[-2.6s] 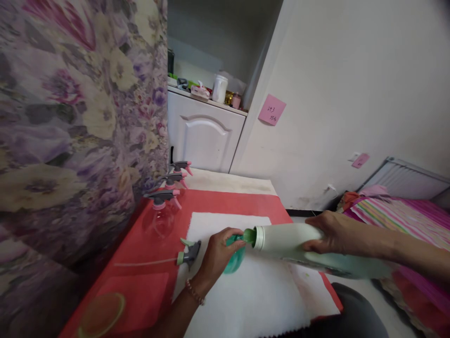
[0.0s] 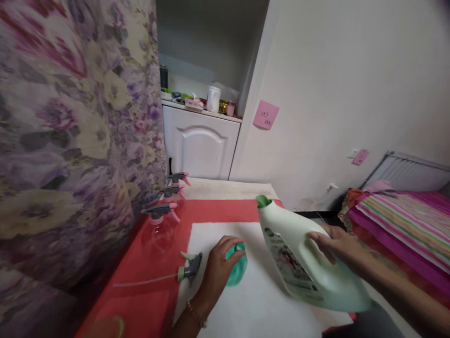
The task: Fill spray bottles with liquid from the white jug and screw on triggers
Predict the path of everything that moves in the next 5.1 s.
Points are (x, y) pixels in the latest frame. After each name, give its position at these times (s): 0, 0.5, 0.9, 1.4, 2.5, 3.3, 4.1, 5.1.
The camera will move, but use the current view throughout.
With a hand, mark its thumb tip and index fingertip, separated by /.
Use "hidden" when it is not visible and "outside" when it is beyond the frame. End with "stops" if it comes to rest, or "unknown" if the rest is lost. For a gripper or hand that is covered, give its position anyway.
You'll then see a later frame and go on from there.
white detergent jug: (308, 260) (256, 218) (253, 223) (258, 222) stops
green spray bottle: (236, 267) (233, 264) (232, 264) (232, 266) (232, 266) (231, 268) (264, 302) (270, 300)
grey and green spray trigger: (190, 267) (190, 267) (190, 267) (190, 267) (190, 267) (190, 267) hidden (307, 235)
left hand: (242, 251)/(245, 245) (238, 257)/(240, 240) (237, 258)/(235, 237) (218, 287)/(212, 265) (198, 319)/(199, 300) (173, 306)/(186, 271) unknown
right hand: (307, 234)/(319, 249) (266, 217)/(268, 228) (264, 231)/(263, 233) (280, 314)/(276, 305) (276, 325)/(272, 320) (229, 285)/(237, 249) (265, 324)/(266, 277) (270, 326)/(272, 277)

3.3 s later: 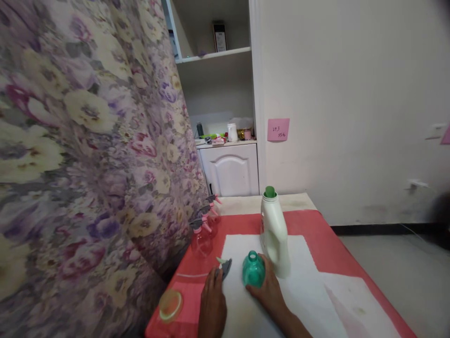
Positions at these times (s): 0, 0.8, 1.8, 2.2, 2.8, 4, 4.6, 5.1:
green spray bottle: (253, 271) (287, 311) (288, 307) (288, 307) (291, 310) (297, 314) (300, 319) (298, 319)
grey and green spray trigger: (224, 268) hidden (256, 234) (274, 242) (288, 278) (287, 276) stops
right hand: (252, 286)/(258, 255) (289, 332)/(290, 286) (288, 332)/(292, 286) (287, 332)/(291, 285) (285, 332)/(291, 285) (300, 317)/(300, 280) (297, 295)/(285, 277) (295, 293)/(286, 282)

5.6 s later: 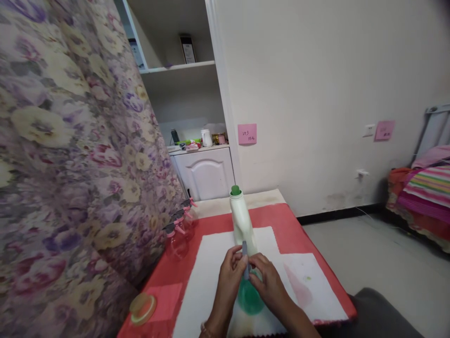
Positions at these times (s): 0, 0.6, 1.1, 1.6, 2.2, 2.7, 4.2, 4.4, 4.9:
right hand: (249, 273)/(243, 267) (249, 276)/(244, 270) (246, 275)/(248, 269) (246, 274)/(246, 269) (247, 272)/(246, 269) (247, 272)/(248, 270) (254, 276)/(255, 276) (254, 279)/(251, 267) (250, 276)/(247, 268)

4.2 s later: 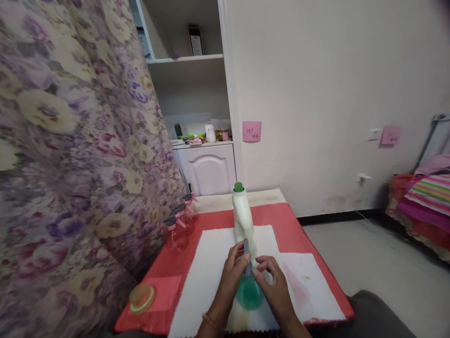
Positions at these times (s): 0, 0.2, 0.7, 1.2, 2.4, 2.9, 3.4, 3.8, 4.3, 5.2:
green spray bottle: (249, 291) (249, 292) (248, 290) (250, 286) (249, 286) (255, 283) (257, 281) (258, 280) (259, 279) (262, 275)
grey and green spray trigger: (247, 256) (247, 256) (248, 256) (246, 254) (247, 254) (255, 253) (257, 251) (259, 249) stops
left hand: (248, 254)/(247, 243) (248, 254)/(247, 243) (248, 254)/(246, 242) (247, 251)/(244, 240) (224, 257)/(223, 251) (222, 272)/(219, 260) stops
right hand: (254, 272)/(255, 272) (255, 274)/(251, 263) (250, 272)/(247, 264) (247, 270)/(246, 259) (248, 306)/(253, 266) (253, 300)/(260, 262) unknown

